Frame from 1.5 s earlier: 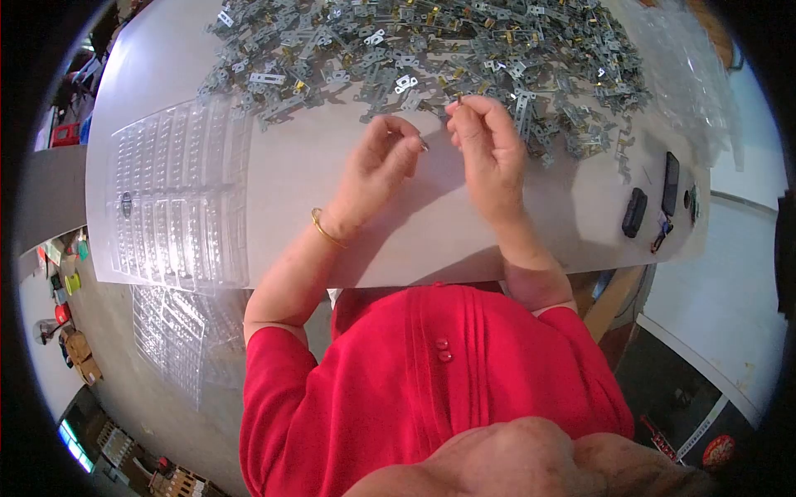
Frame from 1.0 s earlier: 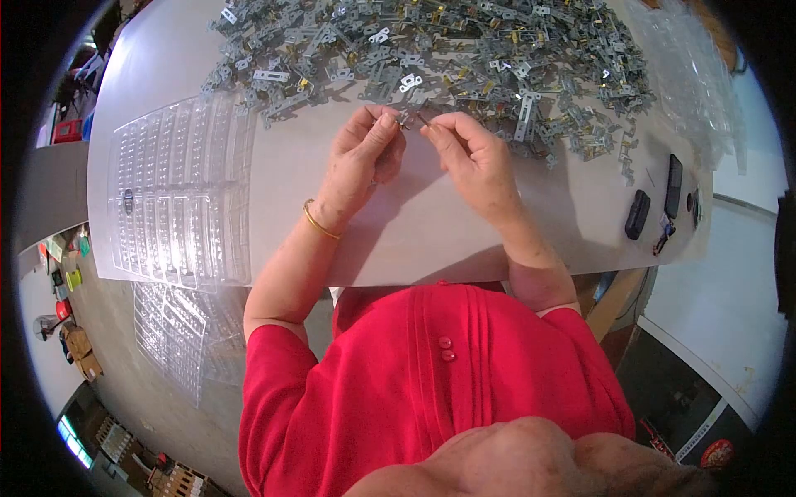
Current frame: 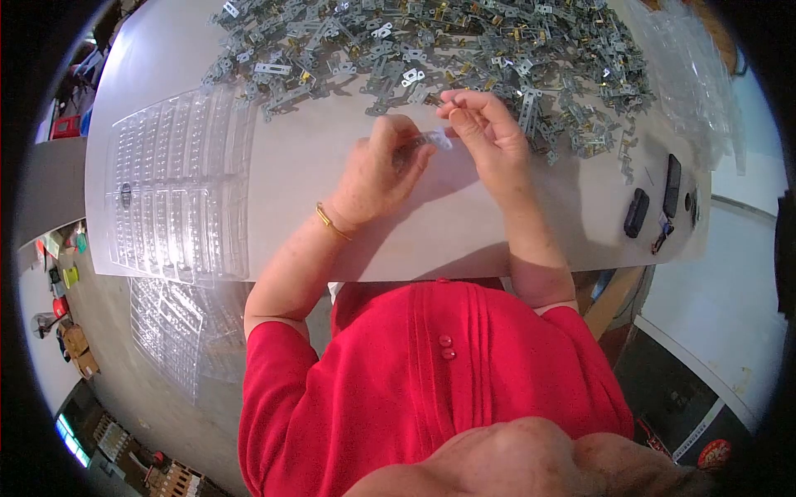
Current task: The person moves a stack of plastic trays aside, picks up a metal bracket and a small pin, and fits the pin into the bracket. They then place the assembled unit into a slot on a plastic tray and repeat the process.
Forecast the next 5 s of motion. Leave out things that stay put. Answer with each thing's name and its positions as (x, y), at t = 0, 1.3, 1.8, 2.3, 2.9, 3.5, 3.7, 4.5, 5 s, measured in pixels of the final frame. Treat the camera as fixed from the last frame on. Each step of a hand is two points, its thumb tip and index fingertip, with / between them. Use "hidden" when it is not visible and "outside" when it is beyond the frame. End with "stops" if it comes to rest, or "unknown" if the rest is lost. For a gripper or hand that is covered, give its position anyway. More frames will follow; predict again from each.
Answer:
thin metal pin tool: (442, 103) (442, 109) (444, 108) (397, 144) (403, 136) (404, 132) (403, 131) (403, 131) (397, 135)
grey metal bracket: (423, 143) (419, 122) (408, 122) (354, 161) (347, 168) (108, 206) (113, 212) (123, 210) (122, 216)
left hand: (429, 152)/(410, 129) (424, 145)/(416, 104) (411, 140)/(402, 110) (348, 167)/(341, 158) (312, 199)/(314, 176) (101, 228)/(99, 225) (106, 231)/(105, 228) (113, 222)/(111, 220) (114, 231)/(110, 245)
right hand: (453, 112)/(448, 103) (454, 126)/(455, 120) (457, 123)/(459, 118) (412, 152)/(411, 144) (413, 145)/(408, 139) (414, 142)/(409, 138) (413, 142)/(409, 137) stops

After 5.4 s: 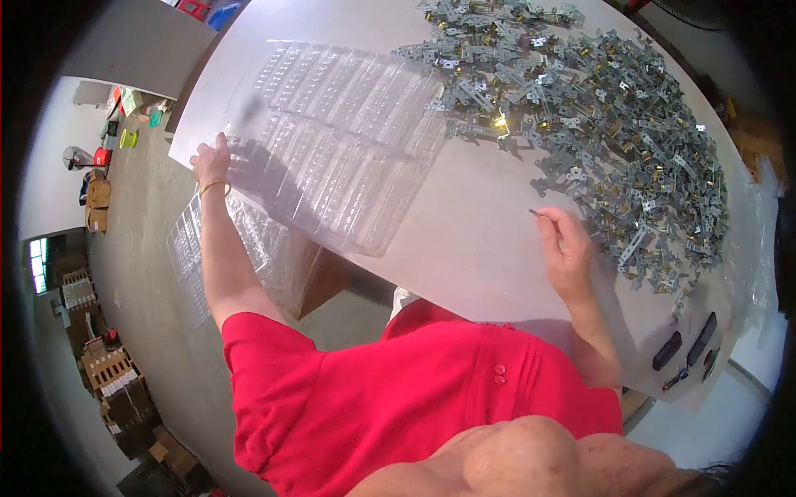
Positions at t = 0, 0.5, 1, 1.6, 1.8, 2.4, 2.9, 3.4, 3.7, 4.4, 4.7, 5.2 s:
thin metal pin tool: (536, 212) (395, 54) (414, 54) (443, 51) (448, 52) (511, 76) (556, 245) (581, 229) (578, 213) (610, 234) (591, 236) (624, 223)
clear plastic slotted tray: (330, 133) (324, 131) (324, 123) (323, 120) stops
grey metal bracket: hidden hidden hidden hidden hidden hidden hidden (484, 133) (529, 188) (586, 213) (578, 210) (563, 195)
left hand: (223, 135)/(202, 151) (246, 179)/(217, 185) (271, 186)/(249, 182) (272, 181)/(249, 179) (272, 177)/(249, 176) (357, 194)/(332, 170) (512, 148)/(496, 127) (481, 149)/(468, 142) (516, 207)/(511, 192) (576, 227)/(579, 212) (564, 216)/(571, 201) (562, 197)/(576, 193)
right hand: (545, 220)/(543, 211) (405, 50)/(403, 46) (423, 52)/(422, 52) (452, 47)/(450, 47) (458, 50)/(456, 50) (525, 77)/(520, 71) (565, 252)/(561, 245) (587, 238)/(581, 230) (586, 227)/(581, 213) (614, 242)/(616, 230) (594, 240)/(595, 232) (625, 231)/(631, 221)

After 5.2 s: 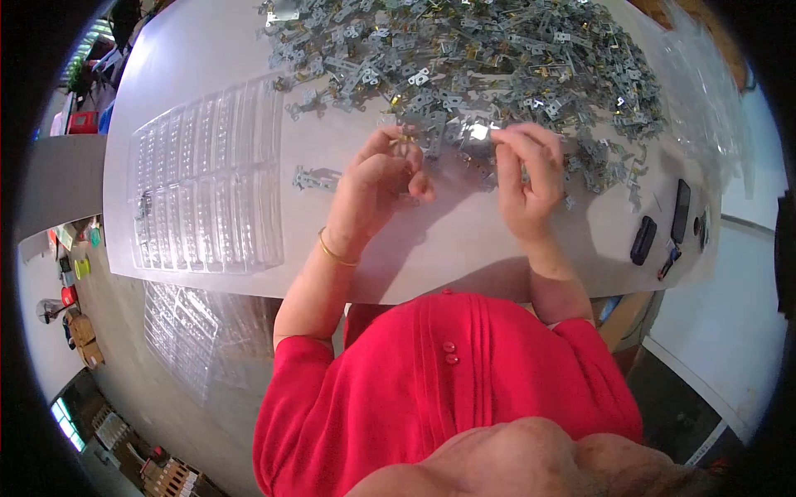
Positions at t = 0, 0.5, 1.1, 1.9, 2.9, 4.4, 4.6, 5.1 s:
thin metal pin tool: (493, 134) (447, 155) (448, 154) (438, 159) (455, 157) (468, 143) (461, 145) (419, 146)
grey metal bracket: (403, 143) (432, 151) (437, 158) (421, 152) (448, 168) (445, 175) (417, 149) (408, 142)
left hand: (399, 146)/(420, 131) (424, 154)/(436, 156) (434, 170)/(425, 147) (412, 147)/(418, 154) (435, 175)/(429, 162) (437, 178)/(454, 150) (411, 153)/(434, 145) (400, 143)/(418, 156)
right hand: (501, 143)/(498, 129) (460, 168)/(461, 157) (455, 172)/(457, 159) (453, 169)/(454, 166) (467, 163)/(450, 157) (471, 151)/(466, 148) (472, 145)/(466, 138) (429, 155)/(431, 149)

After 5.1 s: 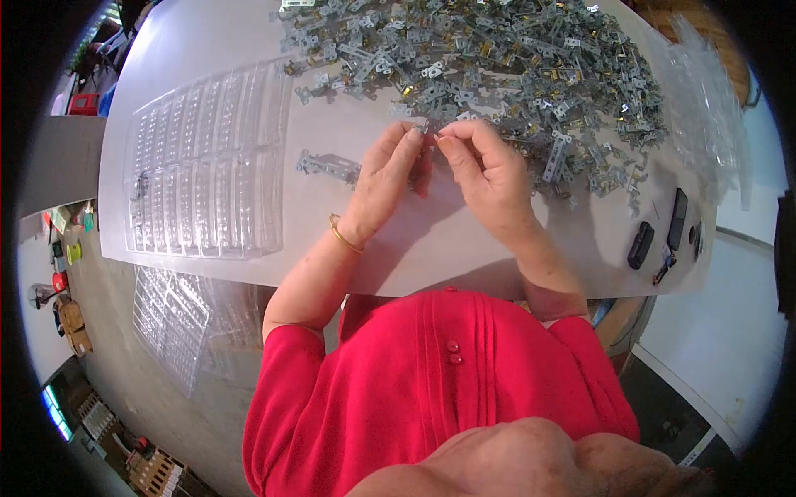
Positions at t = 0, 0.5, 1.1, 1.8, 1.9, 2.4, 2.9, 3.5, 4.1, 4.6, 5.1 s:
thin metal pin tool: (434, 134) (438, 136) (441, 142) (447, 132) (448, 132) (450, 142) (471, 120) (481, 115) (459, 146) (481, 142) (446, 150)
grey metal bracket: (422, 130) (426, 130) (432, 145) (428, 133) (429, 133) (453, 157) (455, 146) (451, 145) (450, 149) (424, 194) (422, 215)
left hand: (415, 131)/(431, 146) (417, 133)/(433, 145) (438, 156)/(431, 147) (411, 130)/(429, 147) (413, 131)/(429, 147) (439, 161)/(434, 157) (448, 166)/(439, 153) (446, 167)/(451, 126) (453, 178)/(447, 127) (428, 209)/(451, 175) (405, 226)/(411, 205)
right hand: (444, 143)/(446, 138) (451, 144)/(456, 143) (451, 149)/(454, 141) (454, 144)/(457, 141) (455, 145)/(458, 142) (467, 147)/(453, 141) (476, 132)/(471, 126) (489, 124)/(487, 119) (467, 159)/(472, 155) (490, 147)/(493, 141) (458, 157)/(460, 148)

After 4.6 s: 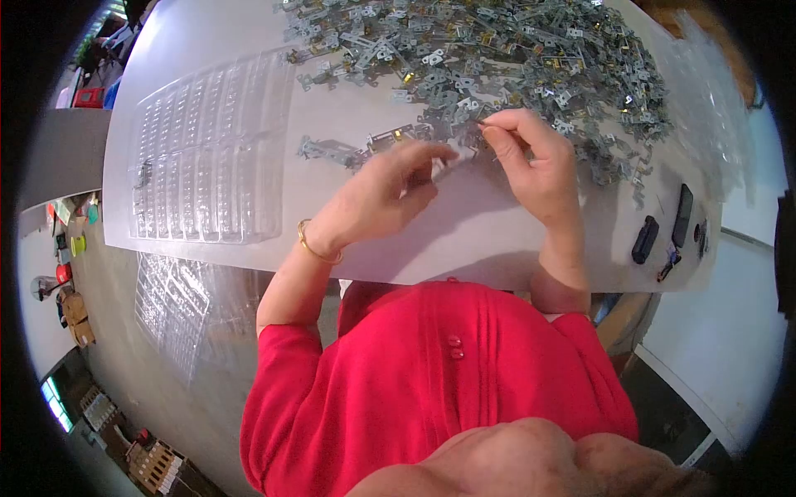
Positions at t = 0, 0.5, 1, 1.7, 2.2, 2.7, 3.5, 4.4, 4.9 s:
thin metal pin tool: (479, 123) (445, 132) (440, 140) (360, 231) (356, 222) (352, 220) (366, 222) (452, 122) (441, 126)
grey metal bracket: (420, 174) (421, 196) (415, 191) (107, 151) (131, 131) (138, 137) (144, 131) stops
grey metal bracket: (328, 150) (328, 150) (328, 150) (328, 150) (328, 150) (328, 150) (328, 150) (407, 118) (425, 123)
left hand: (426, 192)/(449, 158) (404, 210)/(410, 188) (396, 213)/(391, 198) (108, 161)/(108, 161) (131, 135)/(130, 138) (138, 138)/(135, 142) (275, 179)/(280, 158) (393, 106)/(419, 120) (413, 119)/(425, 141)
right hand: (488, 129)/(491, 122) (457, 139)/(458, 131) (449, 146)/(446, 138) (373, 233)/(367, 227) (368, 226)/(360, 217) (365, 222)/(357, 213) (378, 227)/(376, 221) (463, 138)/(461, 125) (456, 140)/(454, 131)

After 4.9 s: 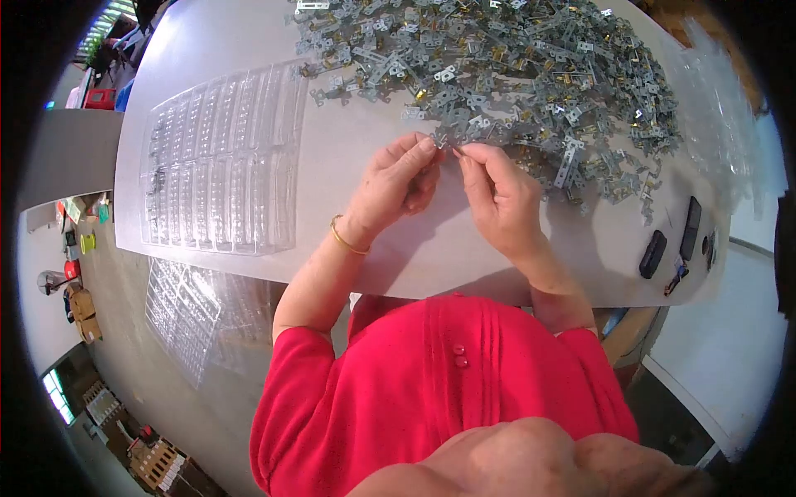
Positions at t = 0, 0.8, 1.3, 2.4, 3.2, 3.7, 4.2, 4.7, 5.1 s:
thin metal pin tool: (453, 148) (447, 154) (463, 142) (458, 159) (469, 141) (478, 145) (449, 159) (455, 154) (457, 162)
grey metal bracket: (437, 142) (437, 151) (430, 143) (458, 183) (436, 162) (406, 132) (436, 150) (440, 154) (451, 167)
left hand: (425, 140)/(436, 161) (440, 162)/(432, 157) (413, 137)/(425, 155) (450, 182)/(445, 180) (418, 149)/(442, 127) (385, 129)/(412, 147) (422, 144)/(431, 169) (430, 155)/(427, 166) (449, 177)/(442, 176)
right hand: (467, 161)/(465, 153) (459, 164)/(461, 153) (470, 154)/(470, 148) (465, 172)/(456, 166) (496, 152)/(489, 143) (473, 160)/(466, 154) (454, 172)/(455, 170) (455, 174)/(464, 152) (469, 167)/(470, 155)

